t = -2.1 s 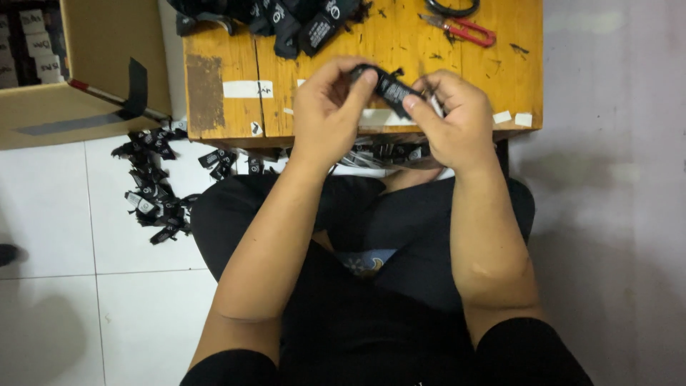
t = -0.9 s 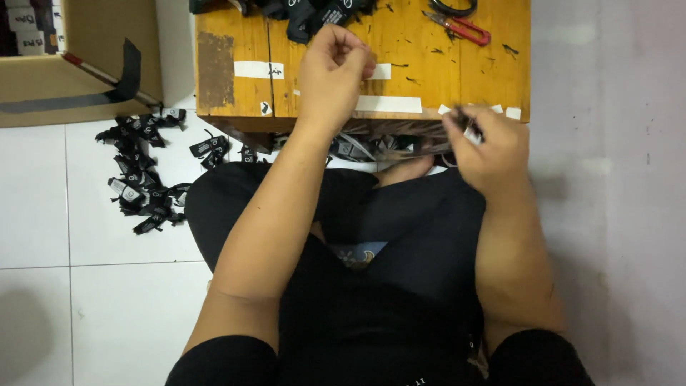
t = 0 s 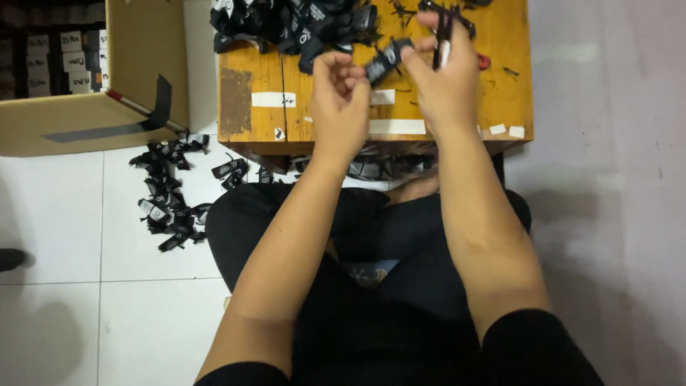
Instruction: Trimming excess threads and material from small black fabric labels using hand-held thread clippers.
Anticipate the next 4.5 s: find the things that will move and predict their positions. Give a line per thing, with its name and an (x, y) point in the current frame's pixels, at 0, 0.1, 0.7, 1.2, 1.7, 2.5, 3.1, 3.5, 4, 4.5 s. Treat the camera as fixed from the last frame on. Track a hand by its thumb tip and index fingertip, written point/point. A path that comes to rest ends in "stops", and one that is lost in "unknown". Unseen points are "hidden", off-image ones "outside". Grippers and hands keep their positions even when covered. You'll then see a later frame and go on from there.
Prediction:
black thread clippers: (443, 41) (450, 53) (423, 66) (420, 66) (425, 58) (436, 56) (424, 61) (429, 62) stops
black fabric label with white tag: (386, 61) (392, 73) (385, 90) (392, 76) (388, 80) (384, 69) stops
left hand: (362, 83)/(349, 60) (375, 86)/(361, 60) (397, 104)/(394, 59) (383, 85)/(387, 57) (388, 98)/(394, 56) (372, 82)/(384, 58) stops
right hand: (408, 56)/(421, 20) (418, 70)/(429, 34) (405, 76)/(402, 63) (408, 79)/(402, 59) (401, 76)/(407, 57) (406, 68)/(413, 43) (400, 73)/(400, 53) (403, 74)/(402, 55) stops

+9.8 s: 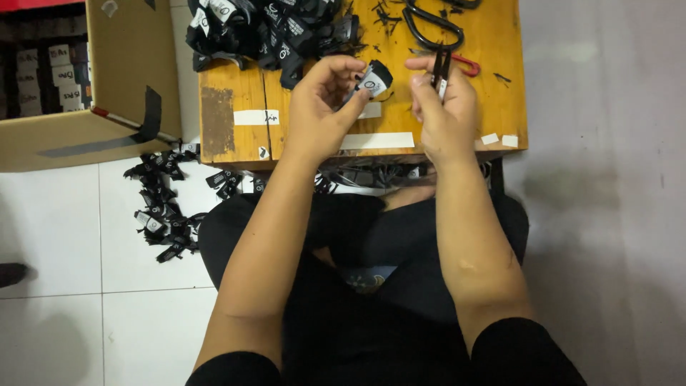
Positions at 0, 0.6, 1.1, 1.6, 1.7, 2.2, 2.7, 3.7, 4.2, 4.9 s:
black thread clippers: (441, 73) (427, 94) (436, 80) (422, 88) (422, 89) (413, 100) (415, 103) stops
black fabric label with white tag: (371, 83) (379, 101) (376, 86) (375, 81) (378, 80) (377, 84) (378, 90) stops
left hand: (366, 96)/(363, 67) (395, 128)/(388, 96) (381, 92)/(387, 92) (382, 77)/(389, 83) (385, 81)/(392, 84) (391, 84)/(397, 84) (392, 89)/(398, 89) stops
right hand: (416, 82)/(413, 65) (389, 106)/(397, 89) (412, 82)/(406, 72) (426, 90)/(408, 91) (429, 90)/(408, 94) (411, 102)/(400, 108) (407, 101)/(399, 114) (403, 102)/(398, 118) stops

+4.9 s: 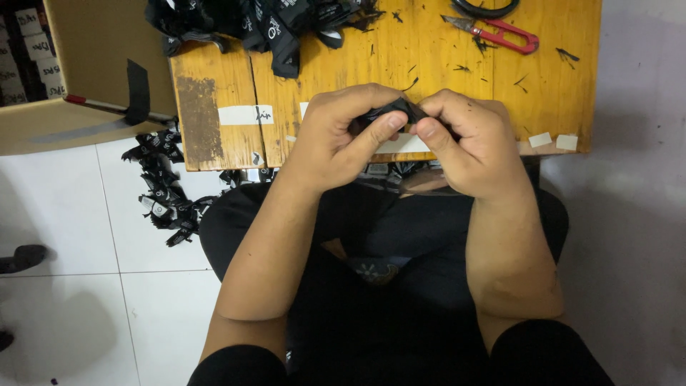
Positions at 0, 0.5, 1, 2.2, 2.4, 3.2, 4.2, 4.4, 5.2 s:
black thread clippers: (433, 120) (435, 103) (428, 117) (426, 122) (427, 123) (433, 111) (427, 122) (427, 121) (454, 80)
black fabric label with white tag: (384, 113) (380, 109) (375, 107) (377, 111) (378, 111) (379, 114) (379, 115) (378, 114) (376, 100)
left hand: (400, 111)/(412, 113) (403, 119)/(388, 100) (388, 109)/(386, 99) (396, 119)/(398, 102) (395, 118)/(398, 104) (394, 116)/(397, 102) (397, 121)/(397, 108) (395, 120)/(396, 107) (391, 108)/(389, 85)
right hand: (419, 118)/(417, 139) (439, 112)/(425, 118) (415, 127)/(412, 125) (403, 132)/(412, 123) (403, 129)/(411, 123) (421, 119)/(421, 122) (407, 128)/(410, 120) (410, 124)/(414, 122) (456, 93)/(433, 92)

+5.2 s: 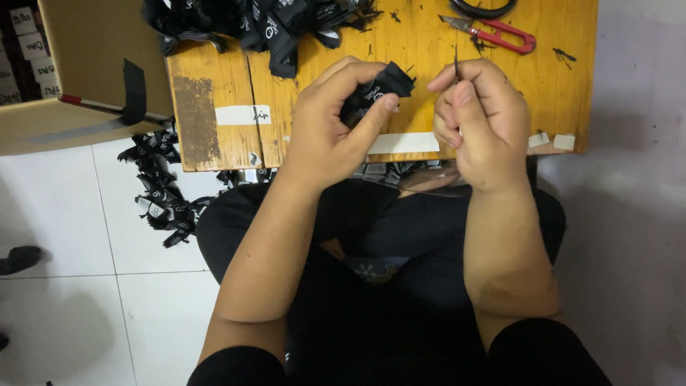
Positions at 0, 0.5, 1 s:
black thread clippers: (457, 73) (439, 86) (424, 104)
left hand: (393, 101)/(391, 78) (397, 103)/(393, 83) (396, 109)/(393, 93)
right hand: (459, 86)/(436, 85) (441, 100)/(421, 86) (418, 118)/(411, 115)

